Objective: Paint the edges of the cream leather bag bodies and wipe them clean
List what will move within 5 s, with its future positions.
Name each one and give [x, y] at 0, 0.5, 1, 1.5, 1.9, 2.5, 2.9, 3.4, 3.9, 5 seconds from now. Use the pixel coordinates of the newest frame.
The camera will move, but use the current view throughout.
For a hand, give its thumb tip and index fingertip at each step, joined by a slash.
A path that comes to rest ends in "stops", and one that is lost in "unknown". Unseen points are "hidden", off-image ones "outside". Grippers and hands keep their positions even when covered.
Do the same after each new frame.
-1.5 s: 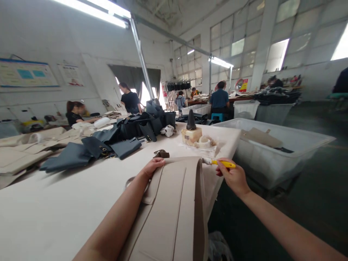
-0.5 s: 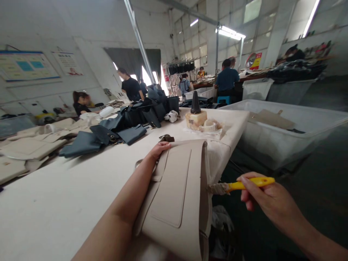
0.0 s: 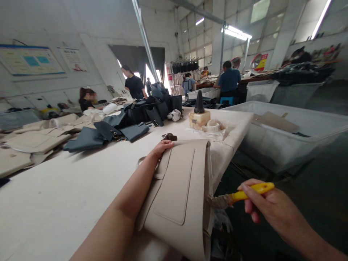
cream leather bag body: [177, 194] [177, 170] [182, 146] [184, 163] [182, 165] [181, 167] [182, 169] [181, 172] [182, 171] [181, 175]
yellow-handled brush: [242, 195] [286, 165] [263, 167] [245, 169] [234, 160] [237, 165] [238, 166] [233, 176] [233, 172] [240, 165]
left hand: [175, 144]/[172, 147] [168, 111]/[159, 118] [149, 101]/[141, 113] [179, 113]/[168, 118] [177, 117]/[166, 123] [169, 116]/[158, 124] [169, 117]/[160, 125] [165, 118]/[156, 127] stops
right hand: [241, 181]/[245, 206] [287, 158]/[283, 162] unknown

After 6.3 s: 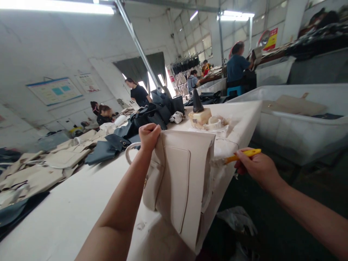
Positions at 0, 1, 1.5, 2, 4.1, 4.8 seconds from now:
cream leather bag body: [178, 183] [175, 165] [176, 167] [177, 173] hidden [182, 160]
yellow-handled brush: [237, 157] [290, 180] [241, 198] [241, 203] [235, 108] [228, 114]
left hand: [158, 127]/[152, 136] [146, 119]/[130, 131] [154, 114]/[138, 127] [151, 118]/[137, 133] unknown
right hand: [237, 151]/[237, 159] [290, 175]/[284, 173] [243, 203]/[238, 198] [243, 204]/[239, 199] [236, 104]/[235, 107] [228, 109]/[228, 111]

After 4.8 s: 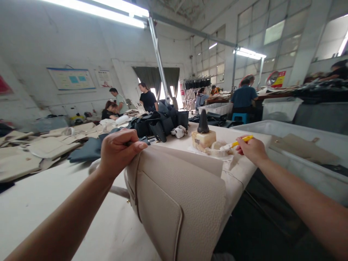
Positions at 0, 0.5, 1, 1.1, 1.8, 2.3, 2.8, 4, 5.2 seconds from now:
cream leather bag body: [174, 202] [176, 209] [170, 227] [169, 231] outside outside outside [142, 256] [144, 246]
yellow-handled brush: [237, 144] [244, 151] outside outside outside outside outside outside outside
left hand: [148, 140]/[132, 151] [148, 165]/[133, 154] [142, 178]/[117, 170] [139, 183]/[114, 173] [102, 241]/[83, 210] [90, 255]/[50, 256] outside outside [146, 189]/[144, 192]
right hand: [237, 139]/[237, 141] [242, 152]/[239, 151] outside outside outside outside outside outside outside

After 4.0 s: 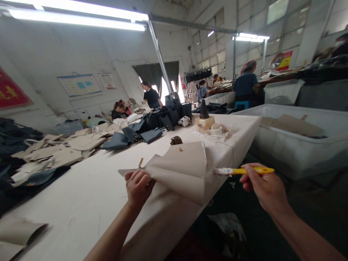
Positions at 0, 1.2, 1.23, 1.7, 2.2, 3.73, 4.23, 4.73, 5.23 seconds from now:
cream leather bag body: [174, 171] [171, 182] [171, 181] [173, 181] hidden [179, 156] stops
yellow-handled brush: [244, 171] [255, 173] [253, 172] [216, 158] [212, 155] [234, 157] [209, 142] [215, 152] [218, 144]
left hand: [154, 177]/[145, 189] [167, 154]/[166, 157] [166, 153]/[166, 156] [165, 152]/[168, 155] unknown
right hand: [244, 165]/[241, 169] [255, 167]/[253, 170] [253, 165]/[251, 169] [213, 152]/[217, 161] [208, 148]/[215, 160] [229, 151]/[236, 155] [206, 140]/[208, 147] [210, 146]/[216, 158] [213, 139]/[218, 147]

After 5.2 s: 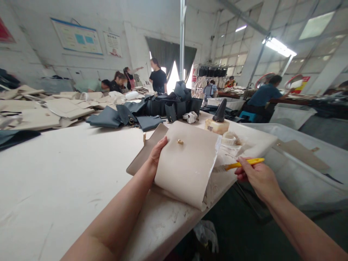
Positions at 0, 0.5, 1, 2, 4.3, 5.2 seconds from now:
cream leather bag body: [182, 162] [181, 163] [184, 167] [183, 155] [178, 161] [178, 163]
yellow-handled brush: [240, 164] [228, 151] [261, 186] [286, 199] [265, 143] [230, 166]
left hand: [168, 138]/[174, 136] [167, 137]/[176, 137] [171, 139]/[176, 134] [157, 149]/[159, 132] [148, 164]/[152, 153] [148, 167]/[152, 156]
right hand: [237, 156]/[237, 167] [226, 144]/[226, 157] [261, 177]/[257, 184] [294, 192]/[277, 191] [268, 136]/[265, 140] [225, 156]/[229, 172]

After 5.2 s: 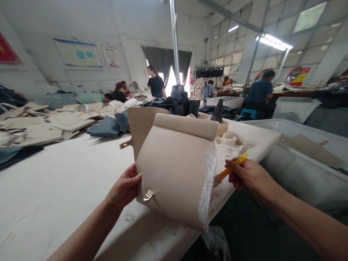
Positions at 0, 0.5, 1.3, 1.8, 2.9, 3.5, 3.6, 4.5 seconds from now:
yellow-handled brush: [229, 170] [233, 164] [226, 170] [226, 169] [245, 169] [239, 199] [234, 206] [244, 204]
left hand: [143, 176]/[147, 164] [143, 180]/[146, 167] [146, 179]/[149, 167] [147, 180]/[150, 167] [146, 180]/[148, 167] [144, 182]/[148, 168] [143, 182]/[147, 169] [141, 185]/[146, 171]
right hand: [223, 159]/[229, 177] [227, 153]/[232, 170] [223, 161]/[224, 167] [226, 161]/[227, 166] [243, 157]/[246, 178] [234, 192]/[232, 200] [227, 199]/[230, 212] [243, 197]/[241, 207]

